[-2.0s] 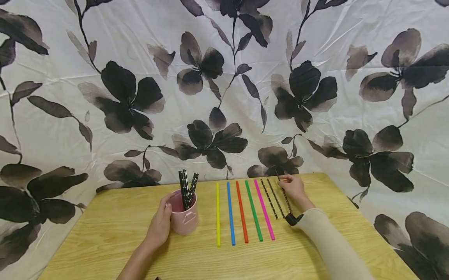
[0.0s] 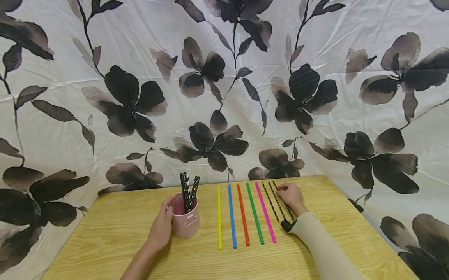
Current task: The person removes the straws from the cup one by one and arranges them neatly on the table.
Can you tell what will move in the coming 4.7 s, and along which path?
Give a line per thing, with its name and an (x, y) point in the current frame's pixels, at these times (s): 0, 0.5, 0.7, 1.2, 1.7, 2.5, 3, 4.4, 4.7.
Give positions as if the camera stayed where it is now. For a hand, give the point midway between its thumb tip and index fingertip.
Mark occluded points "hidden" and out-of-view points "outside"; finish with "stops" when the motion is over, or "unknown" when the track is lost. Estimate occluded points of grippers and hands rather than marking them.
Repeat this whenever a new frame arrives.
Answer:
black straw with small dots: hidden hidden hidden hidden hidden hidden hidden (197, 184) (206, 172)
right hand: (270, 188) (270, 188) (270, 188) (271, 188) (271, 187) (225, 180) (195, 184) (193, 176) (205, 156)

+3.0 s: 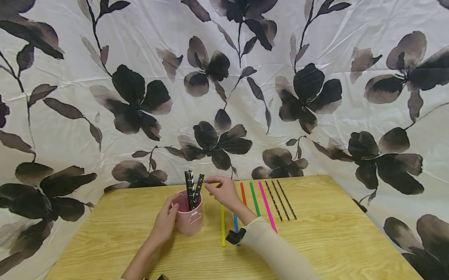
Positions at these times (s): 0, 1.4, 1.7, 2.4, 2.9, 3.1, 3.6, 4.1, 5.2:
black straw with small dots: hidden (201, 181) (211, 170) (269, 168) (290, 179) (293, 182) (295, 191) (295, 197) (291, 199)
right hand: (199, 182) (198, 174) (210, 154) (255, 148) (274, 159) (279, 164) (281, 176) (280, 183) (278, 185)

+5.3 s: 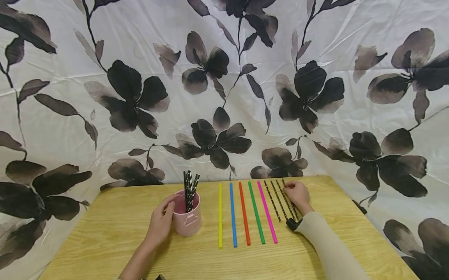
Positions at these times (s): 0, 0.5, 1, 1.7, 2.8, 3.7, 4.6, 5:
black straw with white patches: hidden hidden hidden hidden (195, 188) (194, 188) (229, 168) (255, 164)
right hand: (276, 186) (276, 186) (277, 186) (274, 177) (197, 176) (188, 186) (228, 144) (249, 149)

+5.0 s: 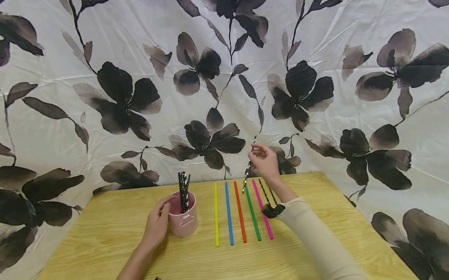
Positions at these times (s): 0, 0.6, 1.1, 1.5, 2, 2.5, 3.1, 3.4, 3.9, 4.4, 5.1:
black straw with white patches: (249, 165) (279, 177) (290, 191) (292, 194) (291, 196) stops
right hand: (243, 150) (270, 161) (276, 175) (278, 181) stops

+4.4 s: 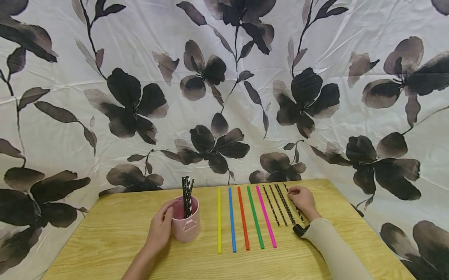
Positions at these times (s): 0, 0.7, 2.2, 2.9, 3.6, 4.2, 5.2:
black and white striped straw: hidden hidden (190, 201) (187, 199) (189, 191) (226, 174) (285, 233)
right hand: (281, 191) (282, 189) (185, 187) (179, 191) (182, 184) (220, 158) (270, 211)

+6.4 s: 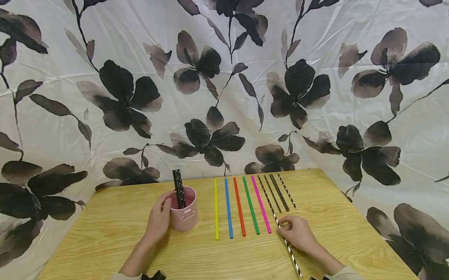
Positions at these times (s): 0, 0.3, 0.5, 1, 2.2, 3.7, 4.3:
black and white striped straw: (286, 240) (286, 241) (285, 242) (285, 241) (285, 241) (280, 229) (280, 229)
right hand: (270, 226) (270, 227) (270, 227) (270, 226) (271, 225) (175, 178) (174, 181)

